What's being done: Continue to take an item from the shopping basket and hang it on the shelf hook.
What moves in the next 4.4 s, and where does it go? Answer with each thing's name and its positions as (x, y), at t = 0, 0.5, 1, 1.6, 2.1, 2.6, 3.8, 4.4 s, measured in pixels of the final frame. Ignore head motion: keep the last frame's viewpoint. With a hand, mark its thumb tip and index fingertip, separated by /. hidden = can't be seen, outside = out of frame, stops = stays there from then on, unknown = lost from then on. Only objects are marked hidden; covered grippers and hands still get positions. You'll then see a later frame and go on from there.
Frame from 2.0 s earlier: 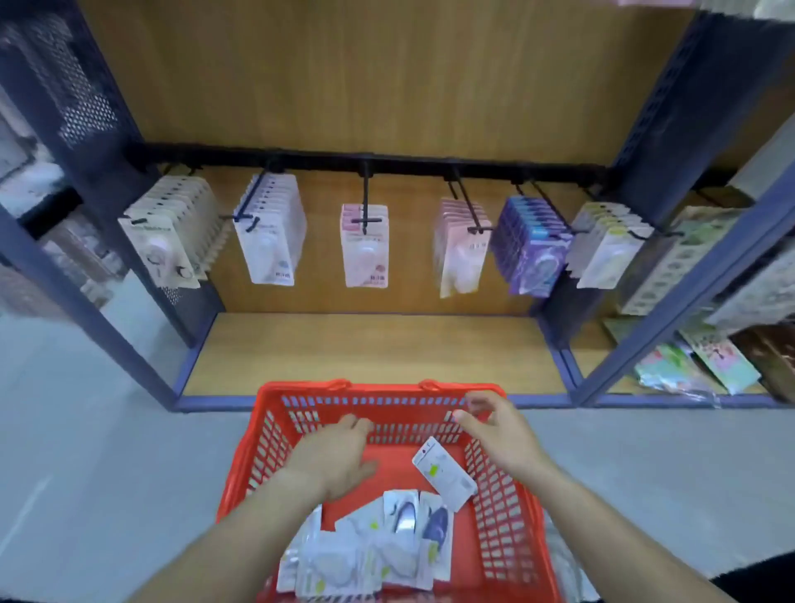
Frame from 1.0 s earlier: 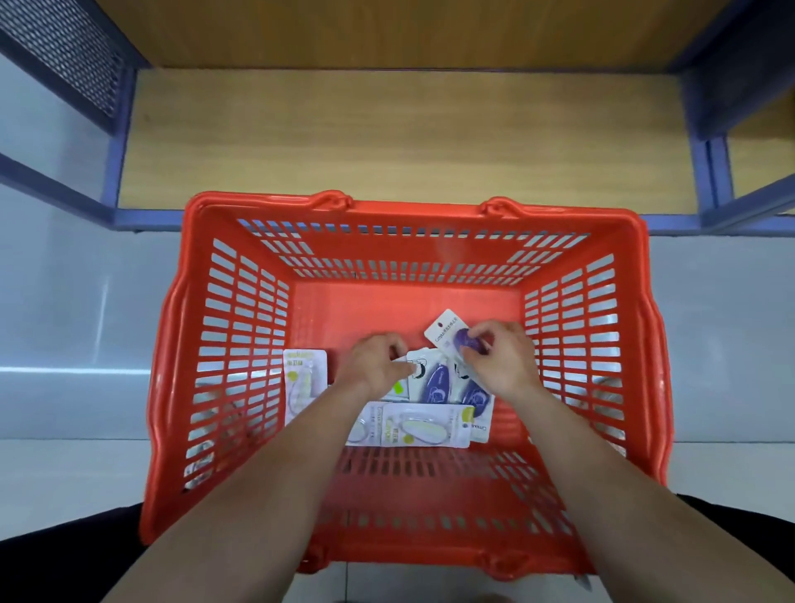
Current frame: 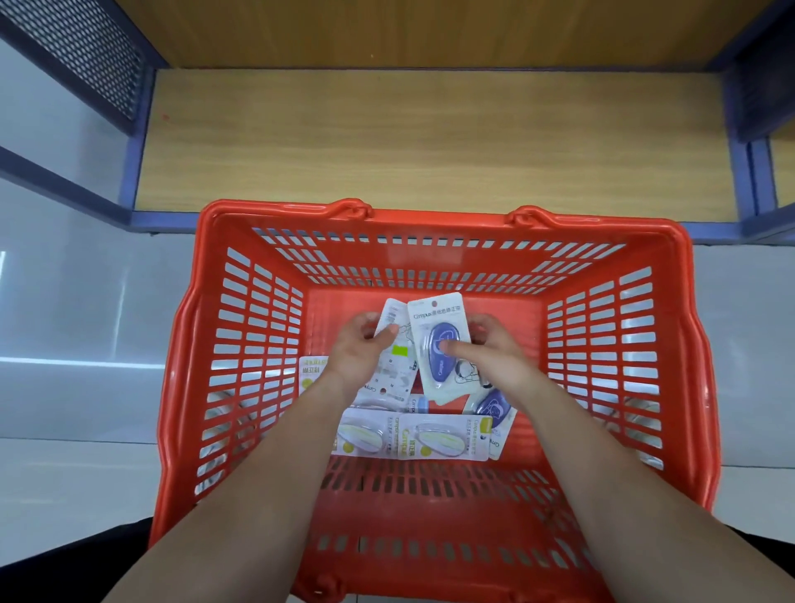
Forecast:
purple correction tape pack: (442, 346) (450, 339) (459, 334) (485, 348) (503, 352) (488, 336) (428, 318) (450, 351)
purple correction tape pack: hidden hidden hidden hidden hidden hidden (463, 379) (482, 330)
pink correction tape pack: (391, 354) (414, 343) (409, 338) (431, 346) (453, 362) (415, 340) (388, 326) (415, 352)
left hand: (396, 323)/(395, 322) (427, 331)/(416, 323) (401, 308)/(389, 316) (405, 321)/(397, 344) (433, 353)/(405, 311) (419, 335)/(419, 334) (397, 322)/(402, 313) (417, 342)/(419, 333)
right hand: (438, 343)/(450, 324) (438, 335)/(446, 321) (455, 332)/(457, 319) (474, 333)/(480, 322) (495, 342)/(496, 324) (489, 327)/(487, 312) (452, 365)/(452, 340) (492, 329)/(492, 317)

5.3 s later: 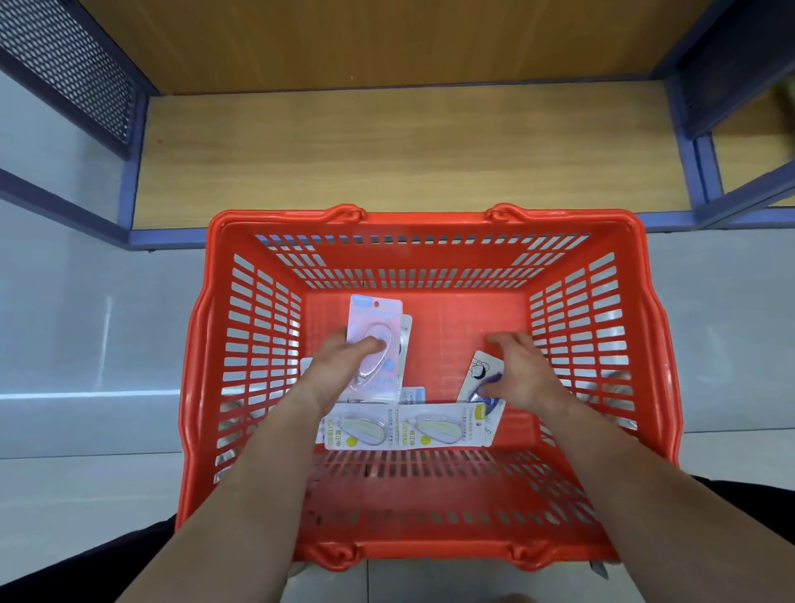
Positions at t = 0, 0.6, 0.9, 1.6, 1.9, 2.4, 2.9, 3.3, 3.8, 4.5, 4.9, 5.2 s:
purple correction tape pack: (405, 348) (403, 341) (425, 364) hidden hidden hidden hidden hidden hidden hidden hidden hidden
purple correction tape pack: (484, 392) (468, 340) (506, 344) hidden hidden hidden hidden hidden hidden hidden hidden hidden
pink correction tape pack: (374, 347) (366, 329) (372, 349) (331, 236) hidden hidden hidden hidden hidden hidden hidden hidden
left hand: (387, 340)/(381, 334) (384, 327)/(371, 311) (398, 349)/(383, 309) unknown
right hand: (481, 397)/(489, 344) (460, 344)/(488, 311) (485, 339)/(474, 319) (643, 172)/(593, 146) unknown

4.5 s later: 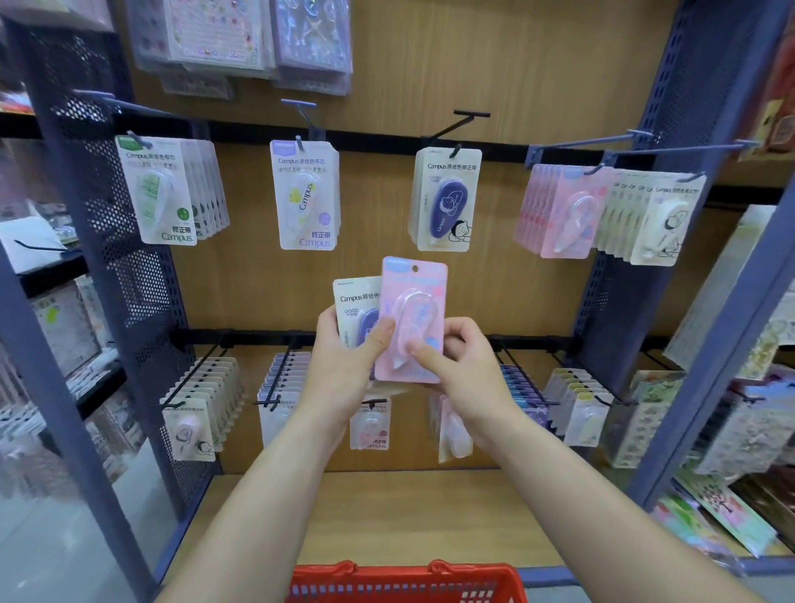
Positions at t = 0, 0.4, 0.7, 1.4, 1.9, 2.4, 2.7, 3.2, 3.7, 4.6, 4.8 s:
purple correction tape pack: (358, 317) (420, 328) (456, 318) (449, 321) (451, 324) (465, 333) (480, 310) (459, 194) (456, 195) (492, 218) (492, 218)
purple correction tape pack: hidden hidden hidden hidden hidden (414, 321) (408, 330) (372, 311) (370, 309) (443, 197) (446, 192)
pink correction tape pack: (411, 320) (551, 260) (599, 208) (599, 209) (578, 216) stops
left hand: (392, 318)/(364, 303) (423, 321)/(401, 294) (457, 313)/(433, 283) (450, 315)/(428, 287) (453, 318)/(421, 290) (453, 332)/(420, 303) (415, 331)/(399, 297) (376, 313)/(360, 282) (374, 308)/(356, 282) (451, 198)/(429, 176) (451, 197)/(433, 174)
right hand: (406, 343)/(424, 334) (554, 279)/(566, 268) (606, 219)/(621, 206) (607, 217)/(614, 212) (534, 286)/(536, 285) (468, 347)/(473, 345) (486, 325)/(486, 315) (467, 204)/(472, 193) (471, 197)/(468, 190) (486, 406)/(500, 379) (490, 393)/(502, 366)

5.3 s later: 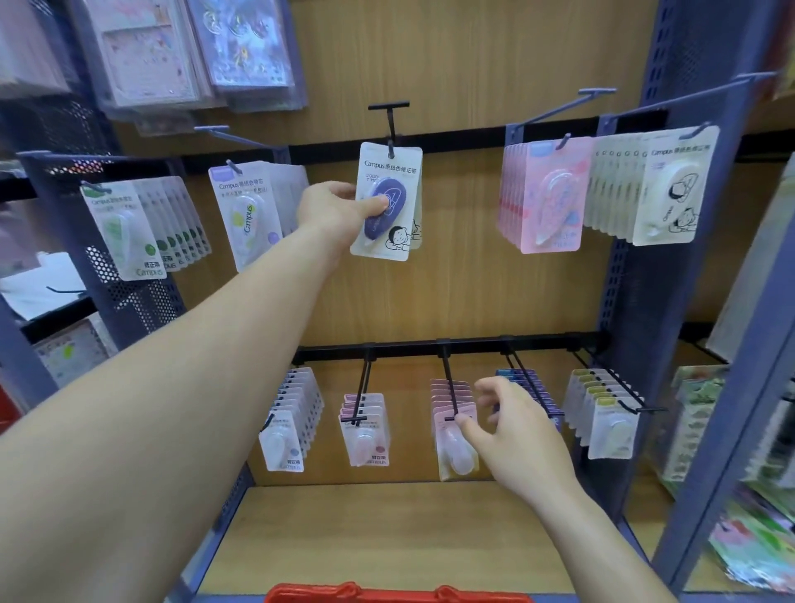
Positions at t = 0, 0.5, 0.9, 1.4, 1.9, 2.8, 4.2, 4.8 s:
blue-and-white correction tape pack: hidden outside outside outside outside outside outside (335, 585)
left hand: (390, 196)/(362, 190) (374, 576)/(359, 521) outside outside outside outside outside outside/(335, 602)
right hand: (458, 409)/(473, 380) (439, 497)/(455, 462) outside outside outside outside outside outside/(382, 593)

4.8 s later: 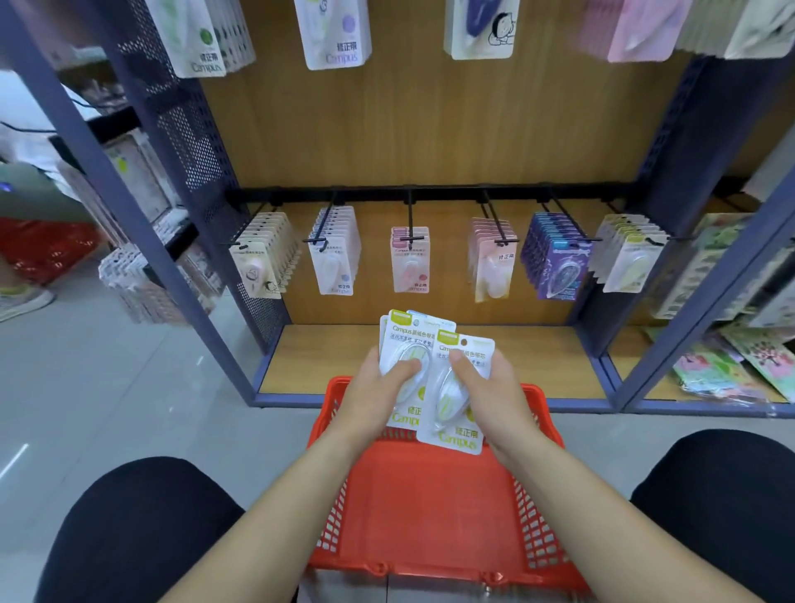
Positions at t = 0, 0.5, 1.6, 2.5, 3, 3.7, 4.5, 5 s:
yellow-and-white correction tape pack: (455, 393) (429, 356) (495, 268) (657, 279) (646, 264) (646, 264) hidden hidden
yellow-and-white correction tape pack: (405, 369) (378, 327) (436, 261) (596, 287) (581, 292) (599, 288) (656, 273) (659, 274)
yellow-and-white correction tape pack: hidden hidden hidden hidden hidden (558, 334) (561, 306) (559, 306)
blue-and-white correction tape pack: (430, 326) (403, 285) hidden hidden hidden (553, 285) (567, 263) (564, 261)
left hand: (420, 363)/(417, 350) (398, 323)/(382, 316) (446, 263)/(422, 246) (586, 298)/(564, 279) (574, 301)/(563, 288) (560, 296)/(544, 283) stops
right hand: (454, 349)/(452, 347) (425, 357)/(432, 322) (494, 267)/(503, 254) (664, 278)/(662, 268) (620, 292)/(617, 291) (589, 307)/(598, 305) (653, 288)/(664, 279) (659, 288)/(667, 279)

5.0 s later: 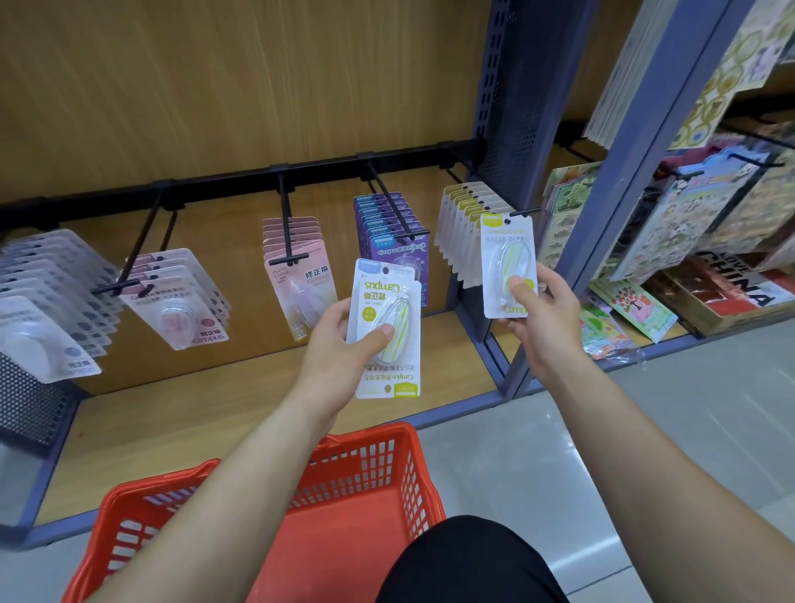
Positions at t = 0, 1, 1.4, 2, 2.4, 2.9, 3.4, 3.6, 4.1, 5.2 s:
yellow-and-white correction tape pack: (508, 266) (483, 250) (483, 250) (483, 250) hidden hidden hidden hidden hidden hidden
yellow-and-white correction tape pack: (389, 339) (379, 342) (391, 373) (404, 330) (496, 273) (504, 267) (484, 252) (489, 257) (489, 257) hidden
blue-and-white correction tape pack: (383, 274) (346, 311) (361, 317) (367, 329) (382, 336) (384, 332) (380, 329) (376, 325) (232, 310) outside
left hand: (389, 326)/(373, 300) (386, 333)/(359, 315) (381, 335)/(359, 318) (392, 348)/(372, 321) (387, 344)/(375, 321) (387, 341)/(378, 321) (384, 340)/(374, 319) (380, 337)/(367, 315) (227, 327)/(221, 292) outside
right hand: (514, 280)/(522, 264) (398, 345)/(403, 335) (405, 355)/(406, 317) (414, 332)/(423, 303) (507, 276)/(508, 254) (518, 267)/(520, 244) (487, 263)/(503, 250) (457, 292)/(468, 290) (250, 305)/(258, 284) (114, 422)/(132, 393)

